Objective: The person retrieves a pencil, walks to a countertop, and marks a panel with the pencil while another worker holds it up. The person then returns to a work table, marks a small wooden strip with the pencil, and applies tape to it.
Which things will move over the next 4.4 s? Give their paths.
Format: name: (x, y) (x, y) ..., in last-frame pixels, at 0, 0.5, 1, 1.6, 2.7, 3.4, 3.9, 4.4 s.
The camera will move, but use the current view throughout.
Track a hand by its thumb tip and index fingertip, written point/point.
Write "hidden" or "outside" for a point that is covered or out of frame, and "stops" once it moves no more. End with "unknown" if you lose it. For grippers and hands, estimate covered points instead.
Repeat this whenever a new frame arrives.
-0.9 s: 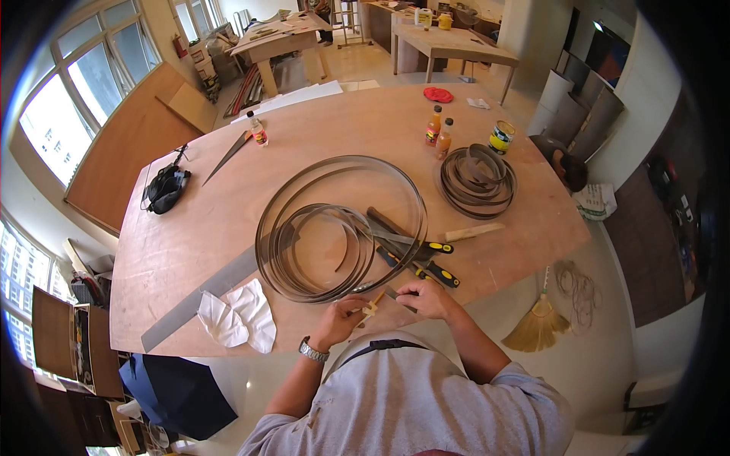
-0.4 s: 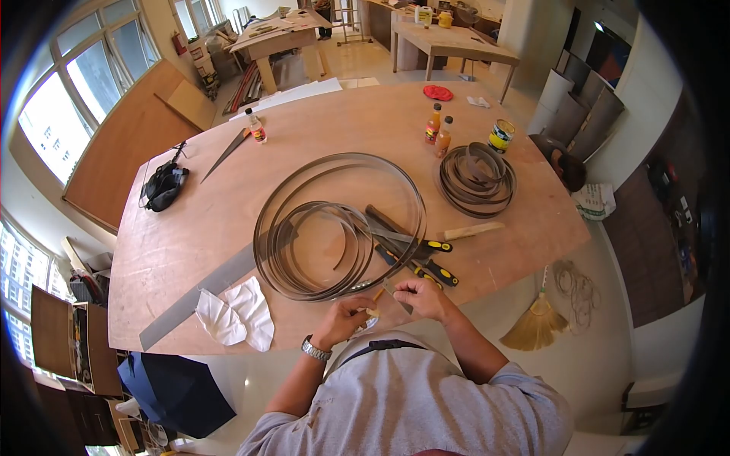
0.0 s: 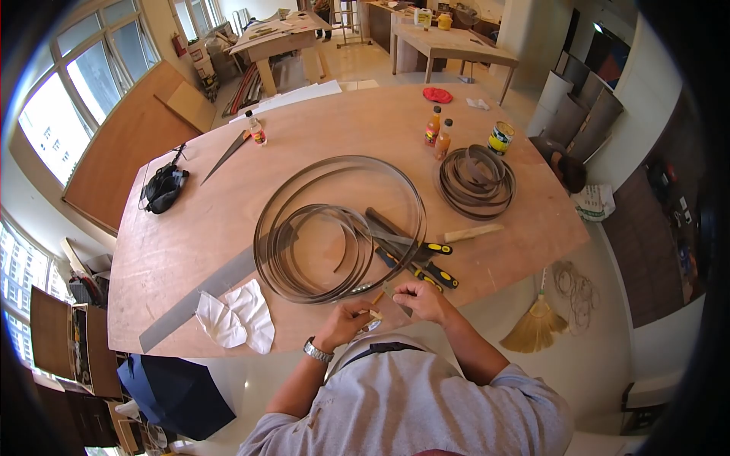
small dark wooden strip: (400, 302) (397, 303) (394, 299) (392, 298) (388, 287) (382, 300) (382, 301) (379, 296)
roll of masking tape: (368, 324) (367, 321) (362, 314) (361, 315) (359, 309) stops
left hand: (372, 317)/(378, 313) (369, 314)/(375, 309) (363, 304)/(368, 300) (362, 303)/(366, 299) (360, 295)/(360, 293) (365, 288)/(363, 284) (367, 291)/(364, 286) (365, 294)/(364, 286)
right hand: (395, 298)/(395, 293) (393, 299)/(392, 295) (390, 295)/(389, 293) (388, 294)/(387, 290) (385, 287)/(386, 281) (379, 295)/(379, 291) stops

